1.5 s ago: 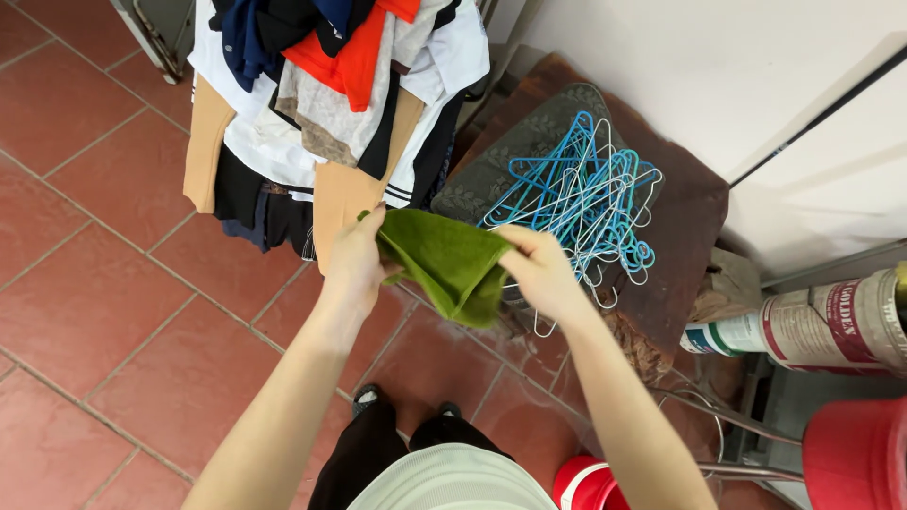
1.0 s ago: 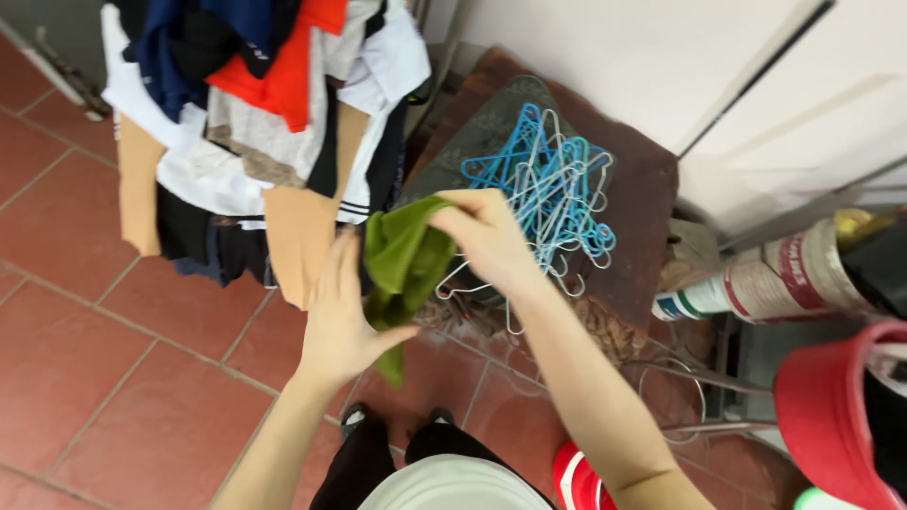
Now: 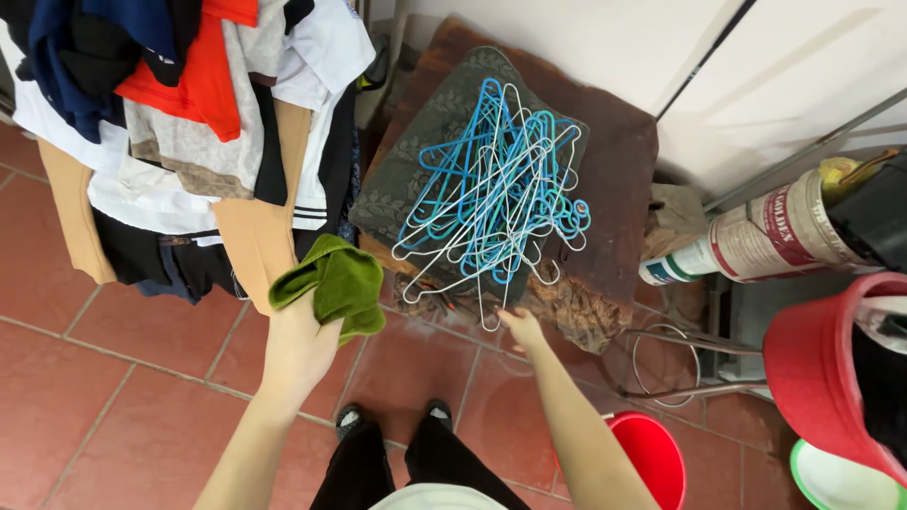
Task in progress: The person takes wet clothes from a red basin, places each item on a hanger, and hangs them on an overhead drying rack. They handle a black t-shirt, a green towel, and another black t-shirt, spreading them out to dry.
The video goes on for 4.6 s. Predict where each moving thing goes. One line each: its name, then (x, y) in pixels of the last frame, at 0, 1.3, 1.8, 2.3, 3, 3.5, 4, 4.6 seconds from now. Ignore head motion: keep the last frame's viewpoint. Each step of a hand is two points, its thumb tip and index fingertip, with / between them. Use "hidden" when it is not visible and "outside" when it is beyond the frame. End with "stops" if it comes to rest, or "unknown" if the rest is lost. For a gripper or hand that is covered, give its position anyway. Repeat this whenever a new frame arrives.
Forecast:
green towel: (340, 283) (352, 287) (355, 294) (357, 294) (359, 294) (355, 301) (342, 302) (335, 306)
silver metal hanger: (496, 201) (496, 201) (496, 201) (490, 204) (495, 205) (488, 204) (470, 173) (456, 164)
white wire hanger: (485, 241) (485, 241) (485, 241) (485, 241) (485, 241) (474, 240) (475, 248) (465, 261)
left hand: (343, 299)/(340, 282) (356, 300)/(352, 288) (365, 308)/(362, 298) (367, 307)/(363, 294) (368, 305)/(365, 298) (364, 319)/(357, 307) (354, 321)/(352, 317) (343, 328)/(341, 314)
right hand: (495, 309)/(515, 308) (497, 282)/(493, 297) (521, 275)/(520, 287) (544, 276)/(532, 281) (560, 259)/(547, 262) (549, 244)/(537, 247) (537, 212)/(526, 215) (524, 201)/(512, 206)

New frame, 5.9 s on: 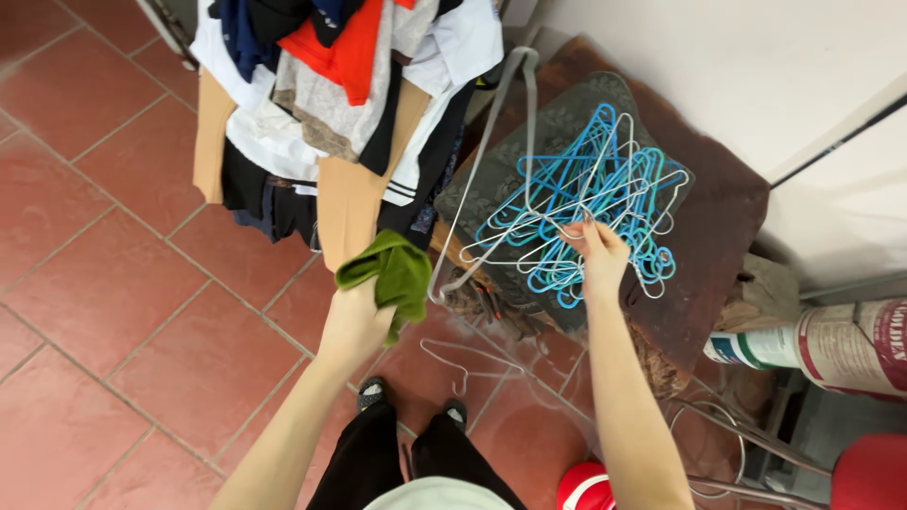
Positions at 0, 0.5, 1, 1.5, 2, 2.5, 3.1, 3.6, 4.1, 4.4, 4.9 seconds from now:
green towel: (394, 273) (405, 243) (403, 254) (399, 278) (399, 268) (406, 264) (423, 256) (422, 228) (488, 171) (482, 235) (357, 327)
silver metal hanger: (503, 184) (394, 252) (326, 275) (361, 273) (362, 269) (386, 284) (337, 240) (371, 259) (390, 295) (368, 299) (383, 306)
left hand: (397, 296)/(393, 285) (407, 274)/(398, 257) (403, 274)/(406, 254) (404, 275)/(405, 239) (375, 244)/(393, 265) (381, 246)/(401, 272) (367, 261)/(384, 287) (371, 259)/(390, 295) (372, 261)/(386, 296) (374, 246)/(376, 280) (397, 229)/(400, 265)
right hand: (587, 219)/(577, 224) (501, 239)/(494, 258) (429, 294)/(436, 318) (444, 271)/(449, 301) (468, 257)/(440, 248) (420, 246)/(423, 263) (460, 198)/(448, 217) (466, 167)/(451, 162) (592, 88)/(585, 75) (566, 169)/(569, 169) (462, 277)/(451, 255)

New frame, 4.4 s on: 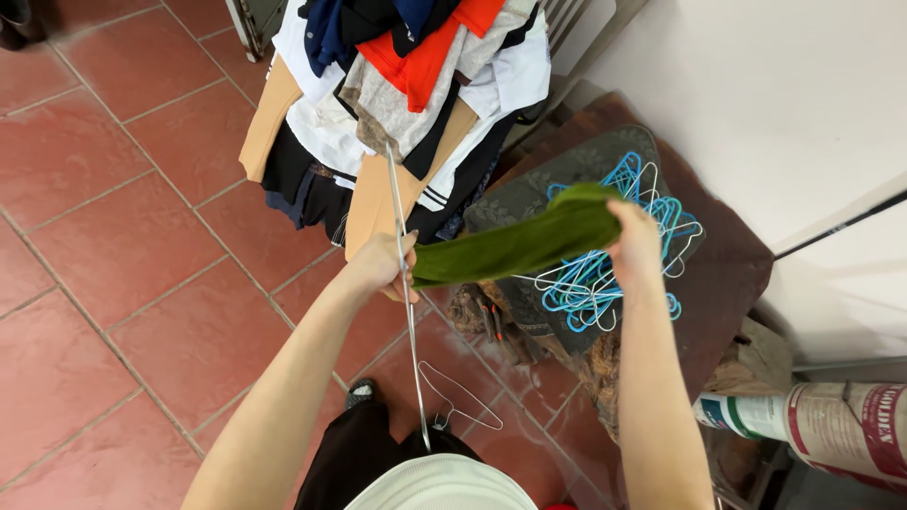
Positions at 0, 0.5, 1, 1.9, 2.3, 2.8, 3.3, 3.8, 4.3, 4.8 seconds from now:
green towel: (517, 244) (396, 305) (418, 297) (394, 331) (391, 329) (393, 327) (412, 314) (456, 259) (474, 235) (409, 295)
silver metal hanger: (407, 283) (423, 290) (407, 290) (413, 303) (404, 294) (399, 302) (414, 294) (418, 293) (414, 295) (406, 299)
left hand: (422, 235)/(417, 267) (448, 222)/(444, 255) (430, 218)/(434, 252) (429, 216)/(429, 239) (443, 227)/(435, 255) (443, 240)/(434, 268) (461, 240)/(455, 275) (464, 242)/(462, 276) (462, 249)/(463, 282) (456, 209)/(469, 235)
right hand: (606, 196)/(606, 197) (494, 279)/(487, 258) (405, 304)/(419, 292) (428, 364)/(421, 365) (445, 246)/(435, 239) (430, 270)/(425, 266) (440, 259)/(438, 256) (483, 222)/(484, 219) (514, 188)/(519, 192) (436, 301)/(437, 300)

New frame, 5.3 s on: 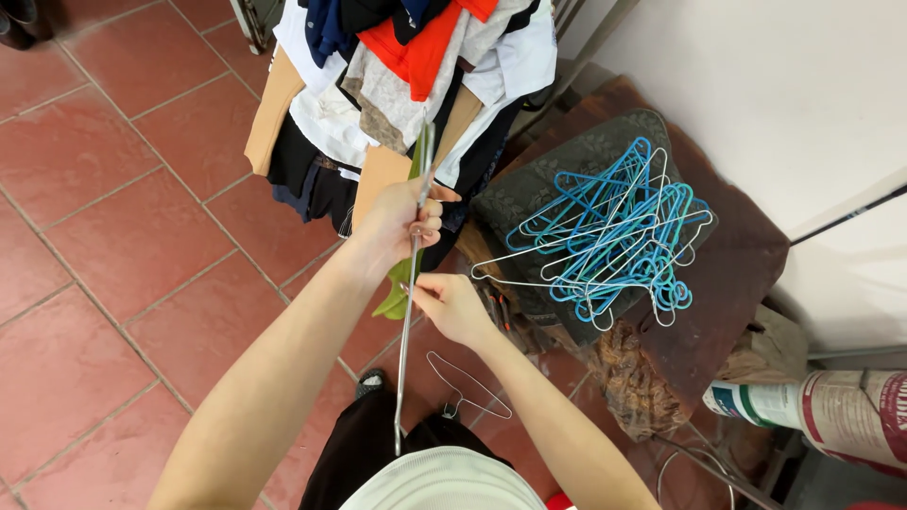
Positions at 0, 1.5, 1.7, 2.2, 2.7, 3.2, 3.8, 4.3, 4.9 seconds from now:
green towel: (402, 276) (386, 330) (394, 321) (387, 330) (395, 325) (390, 330) (372, 289) (355, 367) outside
silver metal hanger: (412, 276) (417, 278) (414, 284) (415, 286) (418, 284) (409, 291) (360, 238) (313, 313) outside
left hand: (433, 171)/(453, 195) (459, 208)/(473, 231) (452, 215)/(466, 236) (462, 212)/(461, 244) (466, 222)/(480, 258) (427, 194)/(454, 214) (315, 176)/(357, 180) (249, 274)/(286, 266) outside
right hand: (408, 289)/(418, 308) (442, 230)/(441, 221) (442, 234)/(439, 230) (459, 213)/(455, 227) (486, 173)/(484, 196) (404, 315)/(428, 323) (441, 354)/(438, 349) (450, 324)/(448, 335) (389, 382)/(394, 382)

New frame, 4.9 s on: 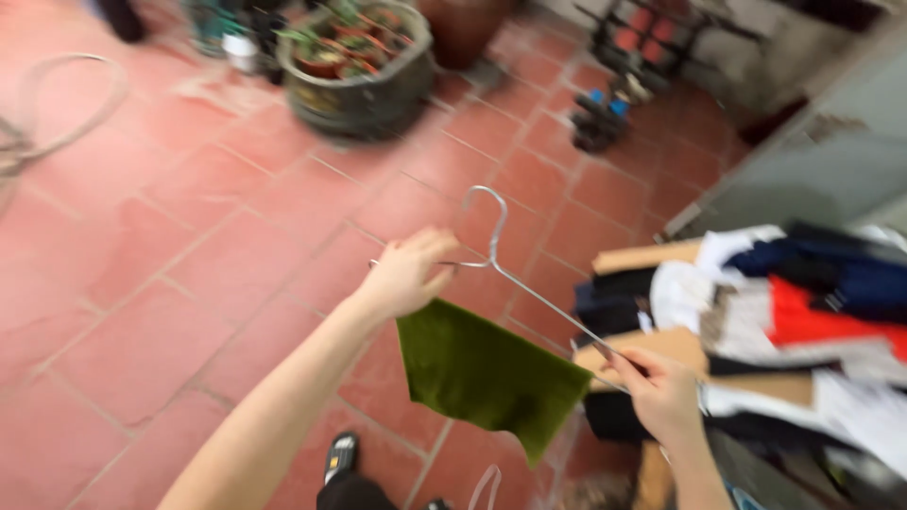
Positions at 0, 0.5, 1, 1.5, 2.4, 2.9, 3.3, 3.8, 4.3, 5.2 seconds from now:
green towel: (485, 377) (347, 284) (187, 215) (118, 17) outside outside outside outside outside hidden
silver metal hanger: (489, 300) (327, 208) (137, 81) outside outside hidden hidden hidden hidden hidden
left hand: (451, 272)/(459, 247) (259, 182)/(266, 191) (41, 54)/(43, 68) outside outside outside outside outside outside outside
right hand: (610, 357)/(604, 366) (469, 239)/(471, 241) (325, 97)/(322, 95) outside outside unknown

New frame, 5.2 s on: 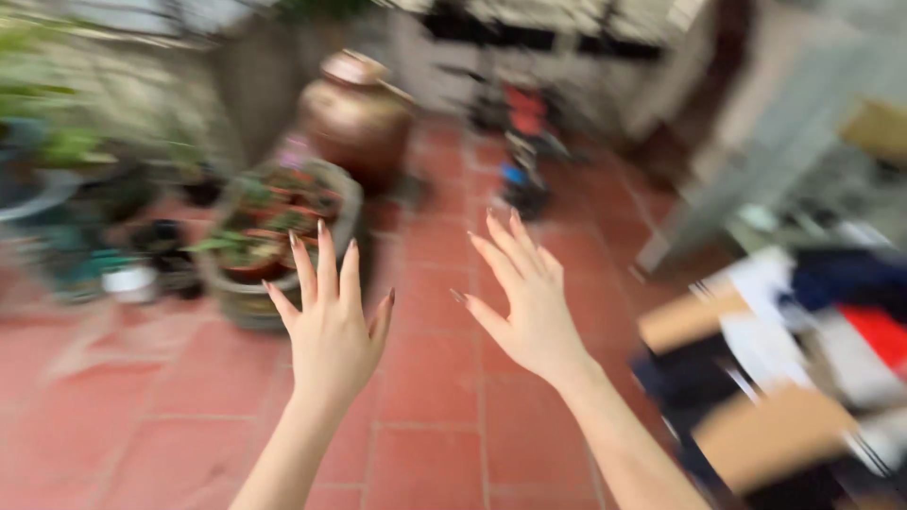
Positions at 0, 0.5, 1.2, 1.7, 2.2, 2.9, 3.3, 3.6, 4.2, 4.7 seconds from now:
left hand: (388, 299)/(352, 248) (595, 424)/(598, 377) outside outside outside outside outside outside outside outside
right hand: (469, 301)/(472, 241) outside/(720, 498) outside outside outside outside outside outside outside outside

